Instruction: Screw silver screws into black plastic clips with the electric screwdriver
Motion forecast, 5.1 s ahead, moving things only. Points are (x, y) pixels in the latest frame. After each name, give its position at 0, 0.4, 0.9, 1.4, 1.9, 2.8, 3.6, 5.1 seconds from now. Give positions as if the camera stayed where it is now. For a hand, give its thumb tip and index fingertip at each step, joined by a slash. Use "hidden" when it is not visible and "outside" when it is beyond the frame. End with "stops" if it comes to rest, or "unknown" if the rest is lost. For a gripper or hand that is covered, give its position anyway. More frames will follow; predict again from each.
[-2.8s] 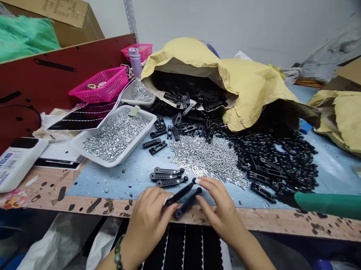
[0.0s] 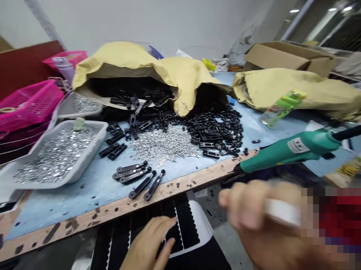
sheet of black adhesive pads: (164, 225) (162, 220) (156, 226) (147, 234) (149, 234) (165, 228) stops
black adhesive pad strip: hidden hidden hidden (193, 219) (202, 217) (148, 185) (129, 182) (124, 180)
left hand: (167, 238)/(175, 218) (164, 248)/(187, 234) (192, 246)/(200, 245) (182, 224)/(196, 214) (185, 222)/(197, 214) (126, 190)/(133, 175) (110, 215)/(127, 189) (109, 203)/(119, 183)

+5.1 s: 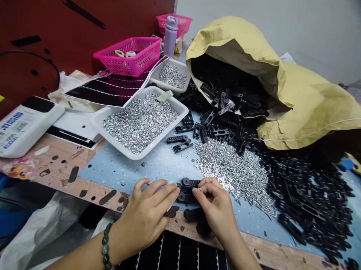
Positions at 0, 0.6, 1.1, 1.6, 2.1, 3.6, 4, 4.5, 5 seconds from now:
black plastic clip with round end: (194, 214) (194, 214) (194, 214) (194, 214) (194, 214) (194, 214) (201, 209) (196, 209) (200, 209)
black plastic clip with round end: (204, 228) (204, 228) (204, 228) (204, 228) (204, 228) (204, 228) (203, 215) (195, 217) (202, 215)
black plastic clip with round end: (188, 199) (188, 199) (188, 199) (188, 199) (188, 199) (188, 199) (201, 202) (197, 202) (201, 201)
black plastic clip with round end: (187, 191) (187, 191) (187, 191) (187, 191) (187, 191) (187, 191) (203, 196) (200, 197) (204, 196)
black plastic clip with round end: (192, 183) (192, 183) (192, 183) (192, 183) (192, 183) (192, 183) (204, 187) (200, 188) (203, 189)
black adhesive pad strip: (187, 190) (187, 190) (196, 189) (196, 189) (196, 189) hidden hidden hidden hidden
left hand: (165, 206)/(183, 191) (172, 206)/(186, 190) (171, 193)/(188, 173) (178, 200)/(194, 185) (177, 201)/(194, 185) outside/(219, 227) (202, 220)/(206, 181) (201, 214)/(205, 182) (199, 218)/(203, 187)
right hand: (195, 187)/(199, 200) (193, 186)/(202, 198) (198, 192)/(196, 186) (203, 175)/(205, 177) (200, 176)/(202, 177) outside/(260, 269) (218, 225)/(220, 206) (210, 207)/(213, 184) (209, 235)/(209, 216)

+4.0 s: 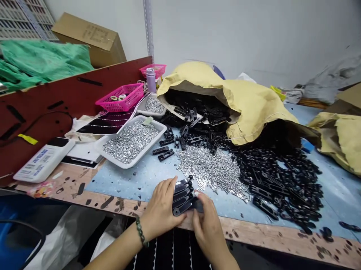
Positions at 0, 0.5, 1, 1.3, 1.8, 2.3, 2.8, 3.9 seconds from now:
black plastic clip with round end: (182, 201) (179, 203) (182, 201) (175, 208) hidden hidden hidden hidden
black plastic clip with round end: (185, 206) (179, 209) (185, 207) (179, 211) hidden hidden hidden hidden
black plastic clip with round end: (181, 189) (179, 191) (182, 189) (175, 193) hidden hidden hidden hidden
black slotted plastic clip: (166, 155) (166, 155) (166, 155) (166, 155) (166, 155) (163, 157) (168, 166) (178, 175)
small black plastic end piece: hidden hidden hidden hidden hidden hidden (235, 154) (189, 171)
left hand: (183, 210)/(180, 175) (181, 205)/(180, 177) (180, 208)/(180, 182) (171, 218)/(173, 187) (71, 268)/(78, 238) (127, 210)/(134, 192) (175, 170)/(171, 170) (182, 176)/(180, 180)
right hand: (194, 209)/(192, 192) (188, 198)/(187, 178) (189, 220)/(184, 201) (203, 218)/(203, 201) (197, 206)/(196, 195) (170, 158)/(163, 153) (233, 154)/(231, 153) (200, 191)/(198, 192)

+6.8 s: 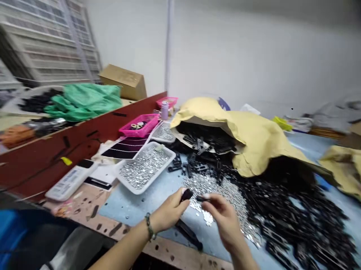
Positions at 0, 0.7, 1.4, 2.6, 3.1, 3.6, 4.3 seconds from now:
black slotted plastic clip: (186, 196) (185, 196) (195, 213) (192, 222) stops
black slotted plastic clip: hidden hidden hidden (208, 188) (200, 186) (193, 192) (196, 214)
small black plastic end piece: (202, 199) (193, 196) (202, 220) (201, 233) stops
small black plastic end piece: hidden hidden hidden (235, 179) (215, 189) (201, 193) (202, 219)
left hand: (193, 201)/(194, 200) (190, 200)/(186, 203) (197, 213)/(203, 216) (208, 193)/(208, 192) (201, 193)/(200, 194) (196, 195)/(191, 198) (195, 212)/(201, 216)
right hand: (207, 209)/(205, 201) (201, 209)/(200, 208) (207, 227)/(202, 222) (239, 181)/(234, 179) (217, 189)/(214, 186) (207, 208)/(204, 201) (205, 225)/(199, 221)

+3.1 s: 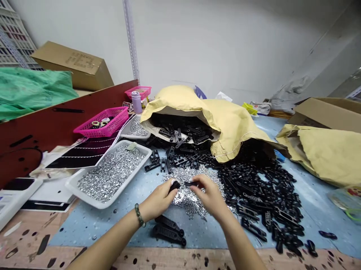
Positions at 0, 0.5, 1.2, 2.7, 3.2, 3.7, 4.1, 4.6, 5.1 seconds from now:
black slotted plastic clip: (174, 186) (167, 194) (173, 216) (171, 222) stops
black slotted plastic clip: hidden hidden hidden (171, 176) (157, 216) (150, 205) (155, 194) (175, 210) (173, 213)
small black plastic end piece: (191, 184) (177, 192) (180, 219) hidden (182, 228) stops
small black plastic end piece: hidden hidden hidden (184, 173) (161, 192) (165, 201) (165, 191) (181, 213) (182, 217)
left hand: (178, 190)/(177, 192) (173, 195)/(168, 199) (174, 212)/(181, 214) (180, 182)/(177, 176) (176, 210)/(178, 211) (177, 199)/(178, 200) (167, 192)/(167, 193) (179, 210)/(185, 210) (159, 172)/(162, 166)
right hand: (195, 182)/(192, 180) (185, 204)/(182, 198) (185, 222)/(179, 220) (189, 173)/(185, 175) (178, 188)/(178, 184) (177, 195)/(177, 194) (183, 206)/(183, 210) (189, 218)/(183, 215) (212, 203)/(209, 194)

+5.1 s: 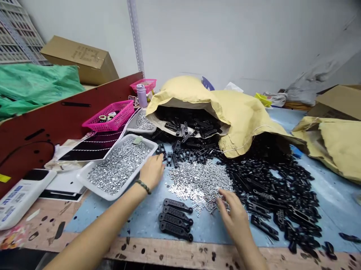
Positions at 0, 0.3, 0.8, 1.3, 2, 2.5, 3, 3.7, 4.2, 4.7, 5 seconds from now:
black slotted plastic clip: (160, 158) (164, 165) (176, 179) (185, 191) (175, 189) (182, 205) (182, 208) (178, 205) (181, 207) (184, 209) (184, 209)
small black plastic end piece: hidden (222, 160) (189, 176) (195, 189) (183, 189) (189, 209) (190, 210) (186, 207) (187, 208) stops
left hand: (164, 166)/(167, 160) (164, 168)/(165, 167) (182, 184)/(182, 181) (189, 192)/(184, 197) (175, 189)/(175, 196) (181, 203)/(186, 207) (207, 179)/(209, 175) (176, 194)/(184, 195) (177, 209)/(180, 214) (200, 186)/(203, 181) (212, 175)/(212, 178)
right hand: (218, 200)/(216, 190) (226, 165)/(221, 162) (190, 178)/(188, 173) (194, 191)/(192, 185) (189, 207)/(190, 208) (193, 212)/(187, 210) (216, 182)/(214, 183) (191, 204)/(183, 205) (187, 208)/(181, 211) (219, 183)/(216, 186) (228, 188)/(226, 187)

